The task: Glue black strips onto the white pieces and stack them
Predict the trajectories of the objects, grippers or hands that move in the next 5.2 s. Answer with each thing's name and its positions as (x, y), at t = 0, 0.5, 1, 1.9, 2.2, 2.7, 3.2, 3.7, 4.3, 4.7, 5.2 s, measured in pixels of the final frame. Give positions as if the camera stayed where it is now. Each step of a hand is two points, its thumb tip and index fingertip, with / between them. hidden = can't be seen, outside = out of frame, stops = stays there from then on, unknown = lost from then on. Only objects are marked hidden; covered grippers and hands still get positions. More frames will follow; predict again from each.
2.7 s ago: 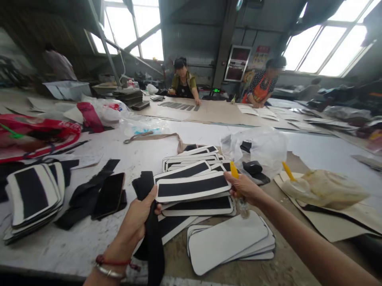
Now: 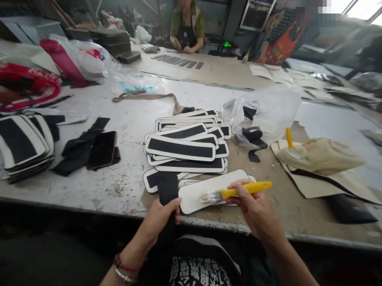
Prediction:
yellow-handled glue brush: (236, 191) (212, 196) (246, 187) (246, 195) (255, 192) (210, 203) (227, 196) (275, 193) (237, 203) (286, 204) (229, 213)
bunch of black strips: (168, 200) (164, 200) (166, 197) (167, 195) (166, 195) (166, 198) (164, 198) (165, 195) (169, 196) (166, 197) (158, 209)
left hand: (183, 197)/(179, 214) (179, 198)/(177, 214) (181, 199)/(177, 215) (183, 196)/(177, 213) (181, 196)/(178, 215) (179, 198)/(176, 215) (178, 198)/(176, 214) (180, 198)/(175, 213) (185, 198)/(178, 213) (183, 197)/(178, 206) (177, 209)/(178, 217)
right hand: (239, 184)/(235, 186) (213, 190)/(211, 192) (241, 184)/(242, 185) (241, 193)/(236, 189) (243, 192)/(239, 188) (212, 198)/(209, 200) (223, 192)/(223, 191) (268, 189)/(266, 187) (240, 200)/(237, 199) (277, 196)/(274, 194) (212, 204)/(213, 212)

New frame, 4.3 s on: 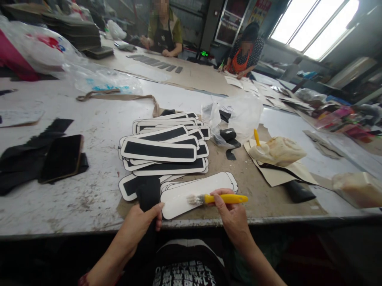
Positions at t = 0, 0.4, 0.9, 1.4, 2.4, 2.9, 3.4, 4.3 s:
yellow-handled glue brush: (217, 199) (255, 193) (210, 208) (193, 214) (206, 193) (172, 187) (170, 187) (227, 177)
bunch of black strips: (149, 202) (146, 203) (137, 216) (160, 233) (125, 219) (134, 203) (136, 200) (143, 200)
black fabric strip: hidden hidden hidden hidden (199, 214) (188, 200) (190, 198) (192, 193)
left hand: (167, 202)/(160, 219) (165, 201)/(160, 211) (158, 213)/(160, 222) (182, 231)/(180, 256) (148, 208)/(147, 211) (152, 200)/(148, 207) (152, 202)/(147, 216) (163, 199)/(153, 219)
right hand: (219, 195)/(217, 195) (248, 187)/(246, 186) (194, 202)/(195, 210) (168, 221)/(180, 222) (191, 204)/(202, 208) (166, 195)/(169, 198) (166, 195)/(168, 194) (218, 182)/(222, 186)

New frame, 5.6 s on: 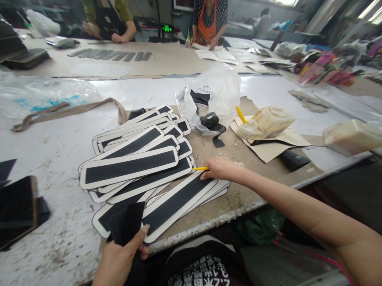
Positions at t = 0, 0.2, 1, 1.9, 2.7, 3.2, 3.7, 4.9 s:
yellow-handled glue brush: (209, 168) (212, 165) (225, 182) (231, 198) (196, 131) (208, 189) (189, 202) (220, 195)
bunch of black strips: (127, 230) (127, 230) (99, 264) (97, 269) (55, 232) (129, 230) (131, 227) (132, 225)
white rounded piece: (178, 202) (178, 202) (174, 213) (172, 221) (129, 160) stops
black fabric strip: (178, 202) (178, 201) (178, 209) (173, 220) (129, 160) stops
left hand: (152, 224)/(144, 249) (152, 224)/(144, 248) (122, 243)/(118, 261) (127, 253)/(121, 252) (74, 196)/(81, 197) (151, 217)/(148, 245) (154, 219)/(150, 242) (154, 220)/(148, 247)
right hand: (201, 179)/(207, 173) (205, 175)/(212, 169) (203, 181)/(218, 186) (213, 197)/(218, 196) (177, 129)/(187, 138) (205, 171)/(199, 183) (178, 201)/(184, 200) (211, 195)/(207, 193)

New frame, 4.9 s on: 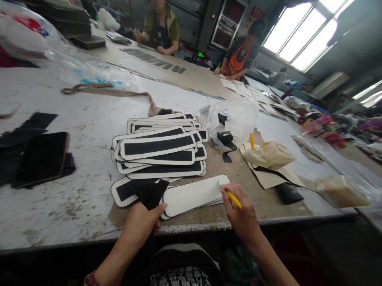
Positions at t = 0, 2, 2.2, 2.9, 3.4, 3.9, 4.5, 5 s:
yellow-handled glue brush: (231, 196) hidden (257, 171) (203, 199) (246, 190) (222, 206) (179, 214) (203, 215)
bunch of black strips: (150, 200) (147, 198) (150, 200) (146, 203) (147, 201) (147, 202) (141, 228) (162, 241)
left hand: (168, 202)/(159, 224) (165, 202)/(157, 224) (168, 203)/(159, 221) (165, 205)/(158, 221) (166, 205)/(159, 225) (165, 205)/(158, 224) (163, 219)/(156, 252) (184, 238)/(186, 254)

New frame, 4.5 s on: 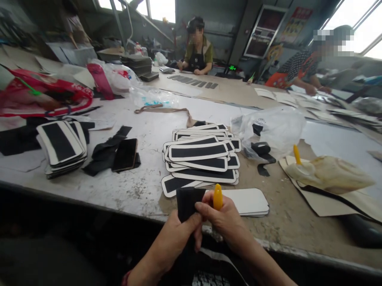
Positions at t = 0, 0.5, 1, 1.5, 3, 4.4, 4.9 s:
yellow-handled glue brush: (218, 207) (239, 215) (245, 198) (213, 195) (263, 194) (261, 192) (260, 190)
bunch of black strips: (189, 210) (202, 228) (179, 205) (184, 201) (189, 195) (189, 195) (193, 192)
black fabric strip: hidden (222, 209) (243, 213) (229, 209) (230, 200) stops
left hand: (205, 207)/(199, 233) (221, 230)/(222, 249) (199, 203)/(192, 203) (199, 202)/(197, 208) (206, 201)/(199, 213) (208, 200)/(201, 214) (209, 200)/(202, 214)
right hand: (199, 201)/(205, 207) (230, 194)/(231, 203) (231, 197)/(235, 204) (208, 196)/(207, 197) (255, 196)/(257, 195) stops

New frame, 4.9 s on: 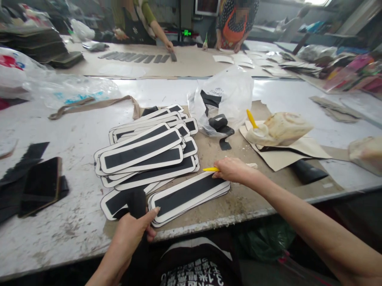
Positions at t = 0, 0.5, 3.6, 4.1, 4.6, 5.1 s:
yellow-handled glue brush: (221, 169) (233, 162) (270, 110) (272, 118) (274, 120) (295, 129)
bunch of black strips: (136, 208) (137, 208) hidden hidden hidden (127, 215)
black fabric strip: (189, 194) (130, 152) stops
right hand: (214, 176)/(218, 172) (222, 168)/(226, 165) (265, 107)/(266, 109) (268, 117)/(268, 118) (270, 118)/(268, 122) (287, 126)/(285, 130)

